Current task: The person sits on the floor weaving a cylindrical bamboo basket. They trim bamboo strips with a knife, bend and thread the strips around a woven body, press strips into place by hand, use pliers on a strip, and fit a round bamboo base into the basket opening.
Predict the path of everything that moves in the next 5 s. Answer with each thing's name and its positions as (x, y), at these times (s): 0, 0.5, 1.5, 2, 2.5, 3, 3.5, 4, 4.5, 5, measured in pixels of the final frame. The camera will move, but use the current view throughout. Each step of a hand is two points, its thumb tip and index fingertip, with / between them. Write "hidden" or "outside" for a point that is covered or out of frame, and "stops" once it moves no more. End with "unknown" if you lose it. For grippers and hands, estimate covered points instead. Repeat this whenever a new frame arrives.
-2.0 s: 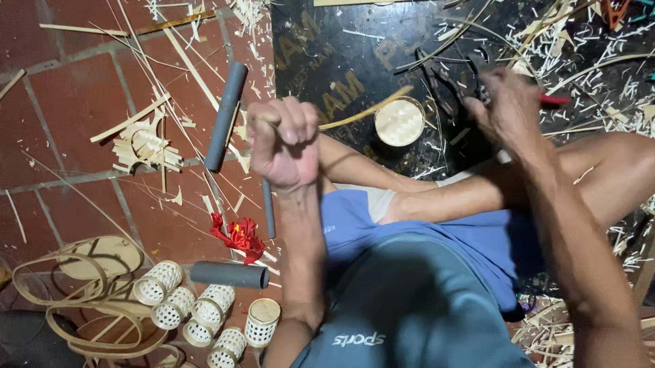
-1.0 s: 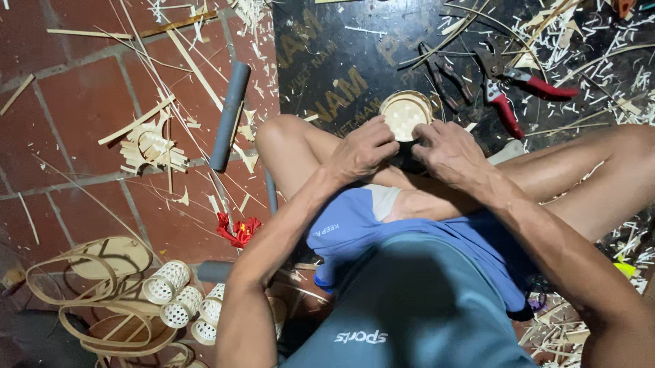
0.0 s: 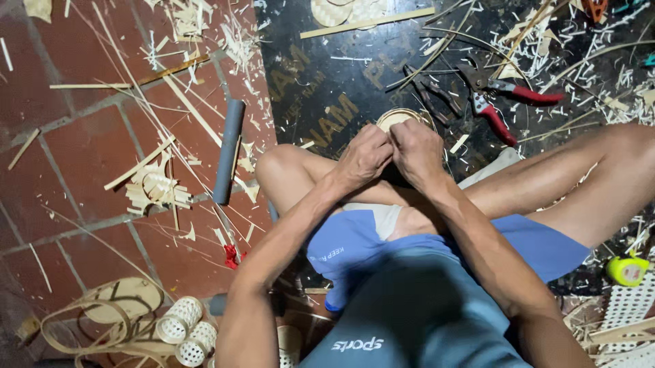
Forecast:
left hand: (395, 156)/(390, 152) (395, 156)/(391, 149) (390, 158)/(392, 152) (393, 157)/(392, 151) (391, 154)/(399, 145) (393, 151)/(399, 142) (393, 150)/(396, 146) (397, 153)/(400, 147) (397, 155)/(398, 152) (396, 154)/(395, 151)
right hand: (394, 140)/(399, 140) (413, 159)/(405, 152) (408, 165)/(408, 160) (408, 161)/(410, 158) (404, 153)/(408, 150) (404, 151)/(416, 143) (410, 146)/(414, 143) (414, 147)/(418, 145) (411, 149)/(414, 145) (407, 150)/(412, 146)

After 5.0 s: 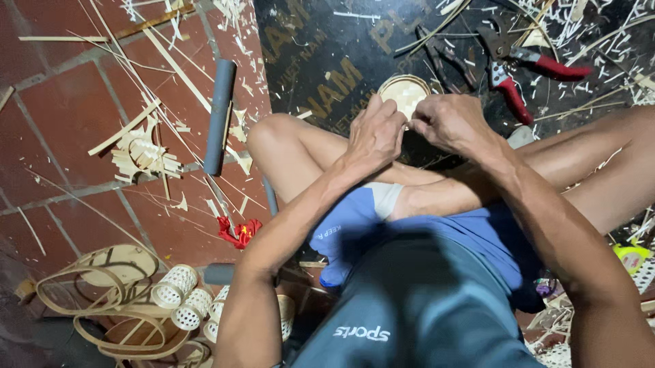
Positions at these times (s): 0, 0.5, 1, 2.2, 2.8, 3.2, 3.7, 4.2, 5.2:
woven cylindrical bamboo basket: (404, 99) (406, 105) (405, 99) (413, 84) (417, 89) (405, 113) (433, 154) (403, 131) (411, 94)
short bamboo strip: (404, 78) (406, 80) (404, 75) (417, 55) (418, 60) hidden hidden hidden hidden
left hand: (400, 128)/(400, 125) (387, 135)/(394, 124) (381, 130)/(392, 113) (409, 49)/(418, 47) (400, 56)/(406, 45) (397, 168)/(385, 141) (400, 188)/(385, 139) (360, 139)/(372, 114) (383, 107)/(385, 90)
right hand: (412, 124)/(418, 119) (416, 131)/(417, 124) (421, 119)/(421, 107) (432, 51)/(424, 53) (442, 67)/(434, 55) (456, 142)/(450, 109) (487, 177)/(473, 134) (448, 94)/(420, 95) (548, 72)/(532, 73)

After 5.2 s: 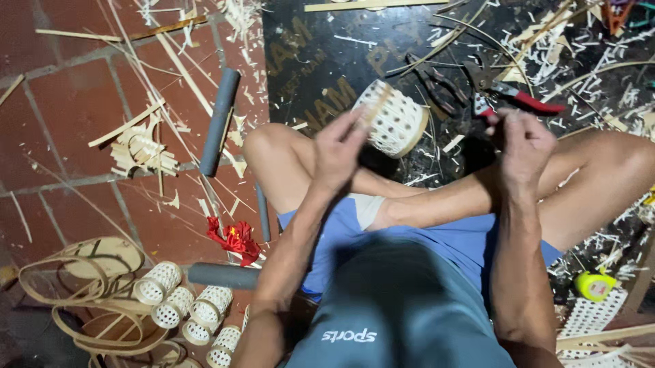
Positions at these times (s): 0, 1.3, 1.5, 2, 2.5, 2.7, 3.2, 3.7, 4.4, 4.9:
woven cylindrical bamboo basket: (392, 119) (406, 138) (415, 138) (406, 167) (409, 167) (409, 171) (412, 175) (414, 177) (426, 176) (427, 178)
long grey plastic pipe: (220, 122) (532, 123) (533, 153) (445, 201) (427, 198) (426, 195) (437, 192) (476, 209) (453, 211) (450, 204)
left hand: (367, 128)/(369, 112) (405, 158)/(387, 118) (397, 138)/(391, 113) (396, 159)/(399, 143) (397, 163)/(399, 149) (397, 162)/(398, 151) (402, 165)/(403, 153) (408, 173)/(404, 148) (409, 178)/(411, 156) (408, 175)/(415, 150)
right hand: (512, 110)/(500, 110) (601, 162)/(597, 81) (637, 215)/(574, 150) (457, 209)/(441, 210) (435, 212)/(423, 220) (437, 217)/(428, 224) (441, 213)/(442, 227) (509, 242)/(492, 241) (467, 212)/(454, 222) (471, 215)/(458, 221)

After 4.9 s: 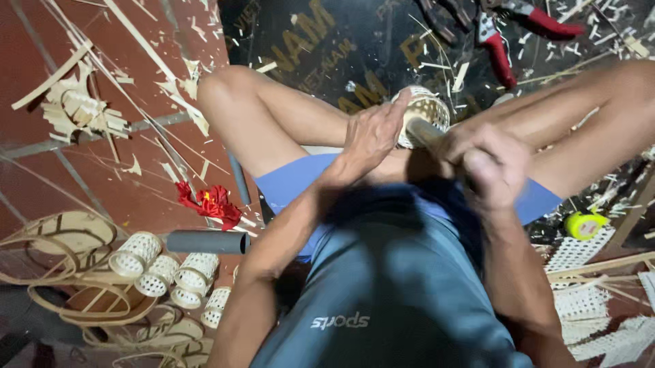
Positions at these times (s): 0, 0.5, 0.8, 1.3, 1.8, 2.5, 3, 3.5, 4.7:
long grey plastic pipe: (442, 145) (439, 148) (434, 153) (440, 165) (445, 165) (431, 163) (457, 168) (426, 153) (427, 156)
left hand: (398, 115)/(406, 83) (405, 110)/(421, 87) (412, 100)/(416, 90) (395, 114)/(399, 98) (406, 99)/(416, 89) (390, 121)/(400, 97) (399, 118)/(400, 88) (396, 116)/(402, 94) (394, 112)/(399, 98)
right hand: (479, 158)/(461, 165) (472, 158)/(453, 162) (493, 173)/(465, 170) (483, 178)/(451, 181) (514, 196)/(475, 181) (458, 172)/(437, 175) (529, 196)/(493, 180) (466, 159)/(444, 154) (493, 167)/(458, 157)

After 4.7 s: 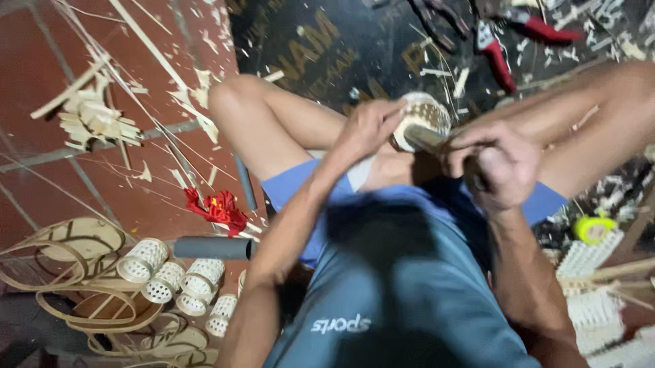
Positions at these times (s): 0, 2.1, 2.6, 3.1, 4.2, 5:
woven cylindrical bamboo basket: (422, 122) (359, 80) (382, 78) (381, 79) (384, 86) (388, 78)
long grey plastic pipe: (440, 147) hidden hidden hidden hidden outside
left hand: (403, 109)/(408, 96) (337, 79)/(331, 61) (363, 56)/(362, 57) (369, 54)/(375, 43) (363, 71)/(366, 68) (336, 42)/(322, 16)
right hand: (509, 156)/(472, 148) outside (396, 64)/(392, 46) (392, 59)/(403, 60) (404, 69)/(404, 64) outside

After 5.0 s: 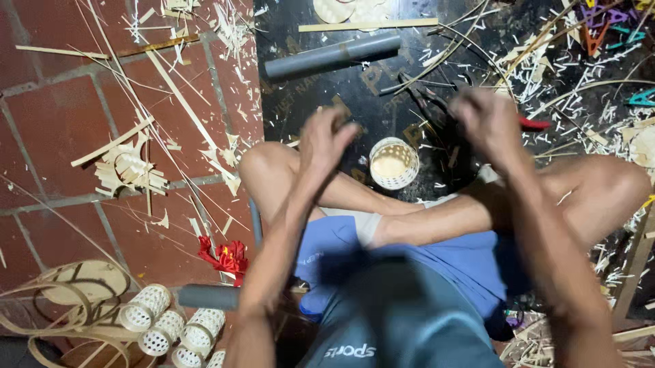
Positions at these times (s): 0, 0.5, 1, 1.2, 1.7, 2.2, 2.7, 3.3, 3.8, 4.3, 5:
long grey plastic pipe: (333, 57) (296, 49) (360, 137) (370, 157) (356, 156) (366, 161) (363, 162) (369, 182) (381, 201) (404, 189) (383, 193)
long flat bamboo strip: (368, 25) (418, 45) (506, 82) (505, 117) (509, 149) (496, 179) (490, 189) (436, 180) (421, 217) (457, 191) (400, 167)
left hand: (356, 129)/(346, 109) (307, 62)/(291, 33) (339, 143)/(360, 109) (354, 162)/(373, 123) (363, 175)/(357, 129) (354, 175)/(361, 132) (365, 186)/(358, 137) (337, 199)/(378, 192) (385, 203)/(391, 169) (381, 198)/(397, 166) (389, 205)/(391, 165)
right hand: (447, 102)/(450, 98) (406, 7)/outside (439, 101)/(435, 106) (429, 132)/(429, 129) (437, 146)/(438, 140) (419, 164)/(423, 156) (411, 177)/(412, 170) (485, 155)/(471, 154) (374, 242)/(377, 219) (511, 212)/(490, 199) (406, 205)/(407, 188)

